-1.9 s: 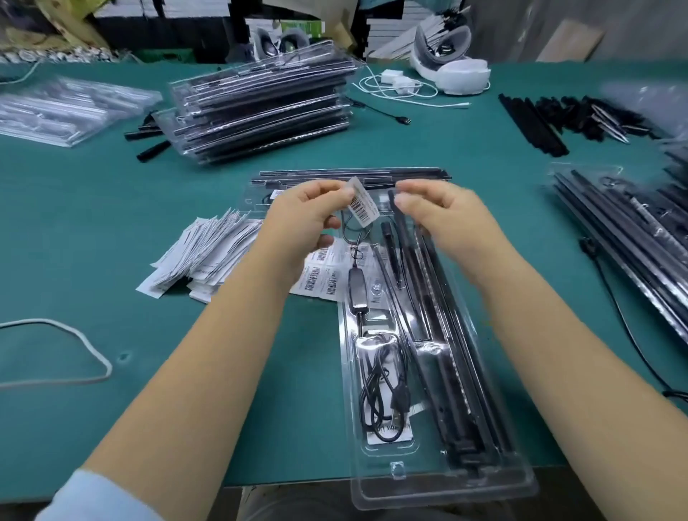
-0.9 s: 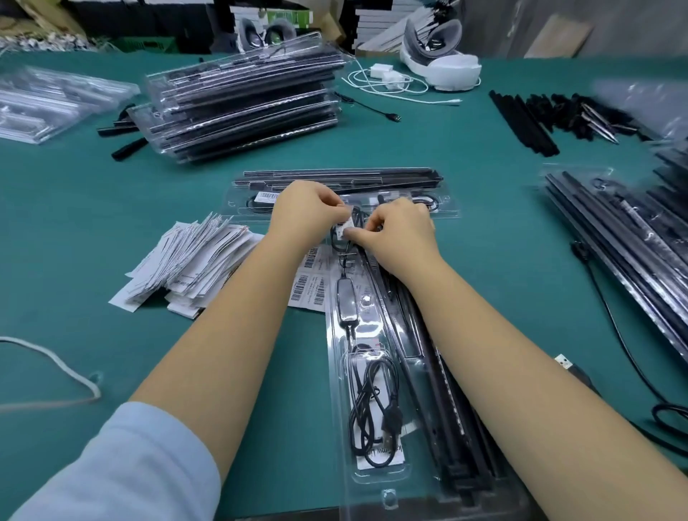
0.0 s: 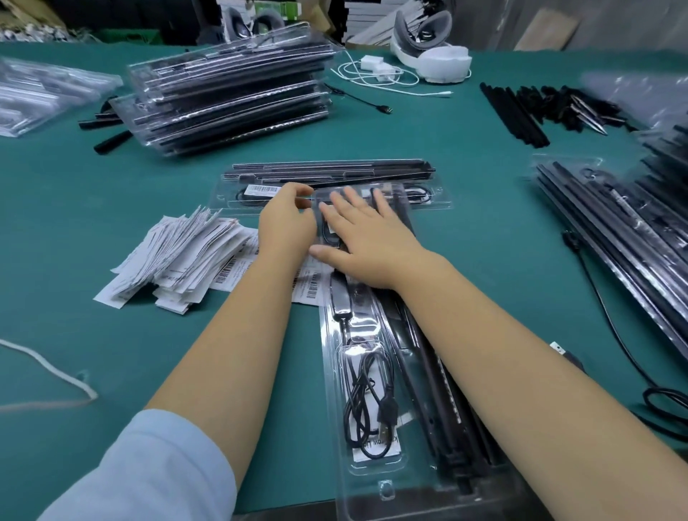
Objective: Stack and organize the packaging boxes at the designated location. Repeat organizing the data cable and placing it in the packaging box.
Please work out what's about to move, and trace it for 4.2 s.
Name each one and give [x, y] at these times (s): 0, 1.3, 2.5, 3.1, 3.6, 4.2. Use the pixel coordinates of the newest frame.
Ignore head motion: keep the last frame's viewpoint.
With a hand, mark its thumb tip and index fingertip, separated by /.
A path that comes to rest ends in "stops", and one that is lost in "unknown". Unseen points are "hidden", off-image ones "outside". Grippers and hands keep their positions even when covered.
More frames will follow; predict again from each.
white barcode sticker: hidden [324, 197] [249, 177] [259, 188] stops
clear blister pack with black rods: [391, 324] [385, 299] [319, 175] [328, 176] [336, 180] [336, 180]
clear blister pack with black rods: [623, 238] [623, 238] [623, 238] [623, 238] [641, 225] [630, 280]
black USB cable: [645, 421] hidden hidden hidden [637, 400] outside
left hand: [301, 209]/[309, 190] [332, 169]/[330, 180] [215, 175]/[192, 201] [211, 178]/[209, 185] [365, 225]/[370, 224] [369, 236]/[379, 235]
right hand: [311, 246]/[321, 199] [437, 152]/[418, 174] [433, 170]/[434, 170] [446, 170]/[456, 167] [552, 225]/[601, 186] [531, 207]/[562, 205]

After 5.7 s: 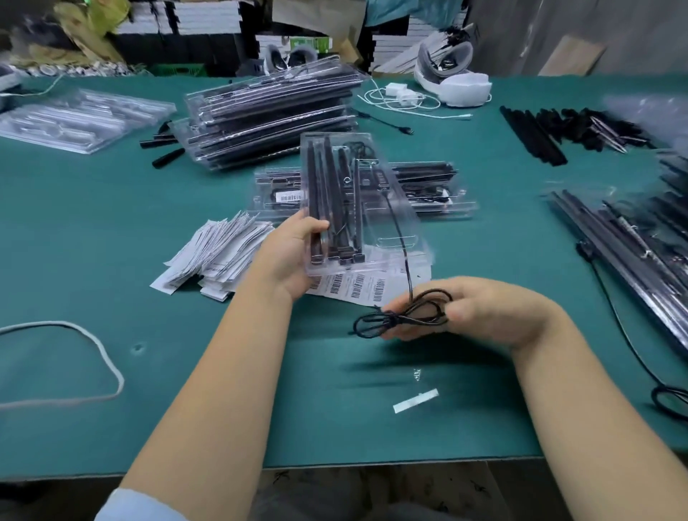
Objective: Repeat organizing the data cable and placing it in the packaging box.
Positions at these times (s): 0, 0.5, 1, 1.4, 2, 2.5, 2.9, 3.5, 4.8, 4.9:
clear blister pack with black rods: [353, 204] [355, 215] [366, 230] stops
black USB cable: [406, 314] [523, 238] [526, 204] [560, 177] [464, 183] [419, 196] [416, 202] [386, 222] [408, 215] [398, 213]
left hand: [330, 228]/[339, 208] [328, 245]/[334, 237] [338, 264]/[319, 207] [353, 247]/[359, 233] [391, 203]/[403, 210] [397, 181]/[410, 172] [395, 194]/[409, 178] [362, 195]/[383, 194] [407, 227]/[426, 220] [403, 217]/[416, 213]
right hand: [435, 317]/[385, 314] [503, 217]/[505, 228] [525, 195]/[502, 200] [559, 161]/[535, 172] [462, 168]/[451, 181] [424, 202]/[426, 196] [418, 206]/[421, 197] [398, 249]/[411, 227] [420, 211]/[423, 189] [432, 202]/[434, 191]

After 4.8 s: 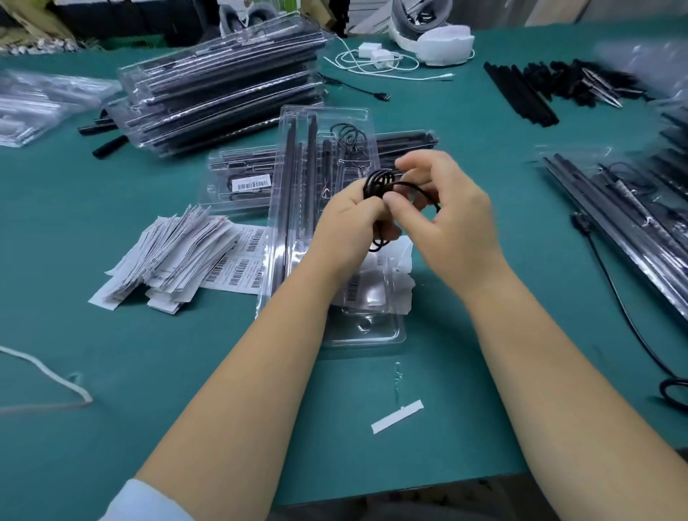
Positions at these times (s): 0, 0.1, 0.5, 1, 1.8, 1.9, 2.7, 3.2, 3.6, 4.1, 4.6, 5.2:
black USB cable: [380, 199] [367, 197] [371, 199] [376, 203] [361, 202] [366, 208] [440, 195] [423, 189] [433, 210] [433, 213] [433, 231] [441, 245]
left hand: [380, 212]/[401, 203] [375, 200]/[388, 195] [382, 168]/[378, 201] [394, 176]/[394, 201] [366, 164]/[375, 199] [377, 168]/[383, 197] [422, 225]/[417, 198] [412, 209]/[400, 227] [423, 225]/[403, 237] [421, 218]/[420, 222] [419, 226]/[418, 236] [444, 311]/[395, 221]
right hand: [392, 194]/[394, 167] [406, 182]/[408, 168] [413, 184]/[405, 177] [384, 201]/[391, 186] [362, 236]/[355, 208] [357, 243]/[348, 217] [407, 203]/[415, 204] [415, 182]/[407, 184] [423, 174]/[433, 176] [446, 164]/[440, 190] [435, 239]/[451, 224] [428, 249]/[452, 270]

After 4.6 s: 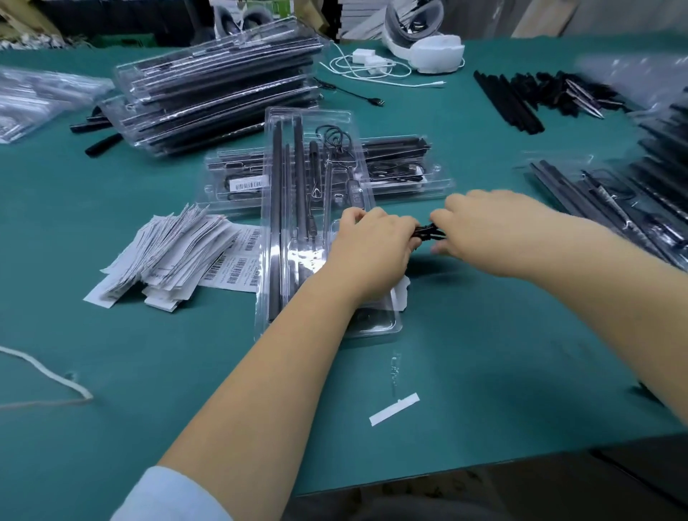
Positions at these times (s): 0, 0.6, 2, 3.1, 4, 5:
clear blister pack with black rods: [323, 217] [323, 217] [313, 217] [309, 210] [312, 207] [330, 216]
black USB cable: [427, 232] [436, 248] [362, 244] [369, 265] [353, 273] [353, 273]
left hand: [414, 227]/[412, 237] [440, 307]/[391, 221] [363, 267]/[353, 271] [379, 282]/[354, 287] [357, 321]/[340, 228] [373, 345]/[369, 251]
right hand: [428, 239]/[444, 225] [422, 249]/[445, 269] [378, 258]/[379, 269] [376, 278]/[372, 252] [395, 250]/[377, 226] [382, 262]/[382, 223]

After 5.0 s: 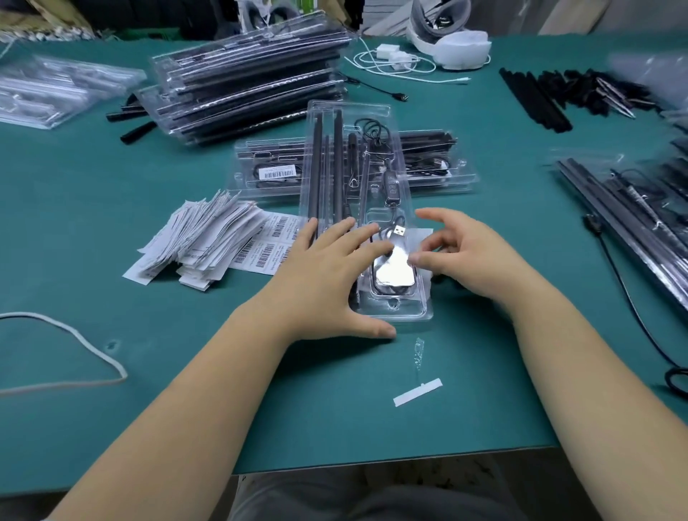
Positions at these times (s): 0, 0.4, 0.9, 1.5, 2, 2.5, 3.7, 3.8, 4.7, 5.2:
black USB cable: [393, 261] [393, 261] [393, 261] [393, 261] [393, 261] [393, 261] [407, 240] stops
white folded instruction card: hidden hidden hidden hidden [405, 239] [465, 219] [445, 231] [445, 231] [464, 247] [458, 277]
left hand: [398, 331]/[396, 240] [387, 316]/[400, 252] [197, 200]/[186, 191] [199, 198]/[202, 207] [400, 239]/[392, 242] [423, 298]/[410, 269] [395, 277]/[386, 278] [398, 281]/[388, 281] [416, 292]/[436, 253] [405, 290]/[398, 254]
right hand: [407, 252]/[409, 214] [418, 227]/[417, 207] [420, 235]/[410, 230] [422, 235]/[411, 233] [401, 225]/[389, 222] [470, 227]/[460, 224] [410, 280]/[409, 249] [405, 276]/[402, 251] [464, 256]/[494, 267] [451, 263]/[480, 269]

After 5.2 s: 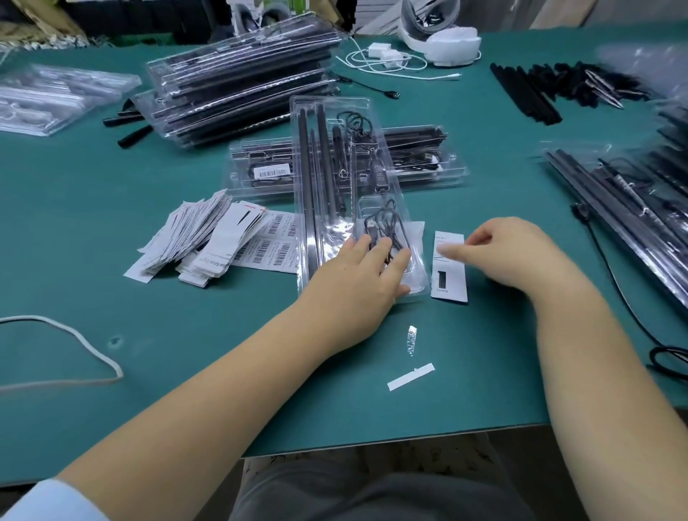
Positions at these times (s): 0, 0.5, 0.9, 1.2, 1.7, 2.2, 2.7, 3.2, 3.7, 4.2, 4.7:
white folded instruction card: [449, 266] [461, 260] [475, 275] [477, 279] [419, 251] [402, 253] [389, 235] [393, 235] [380, 222] stops
left hand: [398, 280]/[390, 246] [399, 273]/[387, 246] [400, 270]/[388, 243] [400, 269]/[388, 241] [401, 270]/[387, 242] [403, 271]/[386, 239] [402, 269]/[386, 241] [398, 258]/[387, 228] stops
right hand: [442, 253]/[471, 259] [460, 253]/[461, 239] [464, 268]/[456, 259] [464, 270]/[454, 263] [415, 243]/[417, 229] [427, 288]/[419, 259] [397, 263]/[423, 251] [404, 257]/[392, 234] [402, 258]/[374, 239] [394, 244]/[390, 198] [385, 264]/[391, 205]

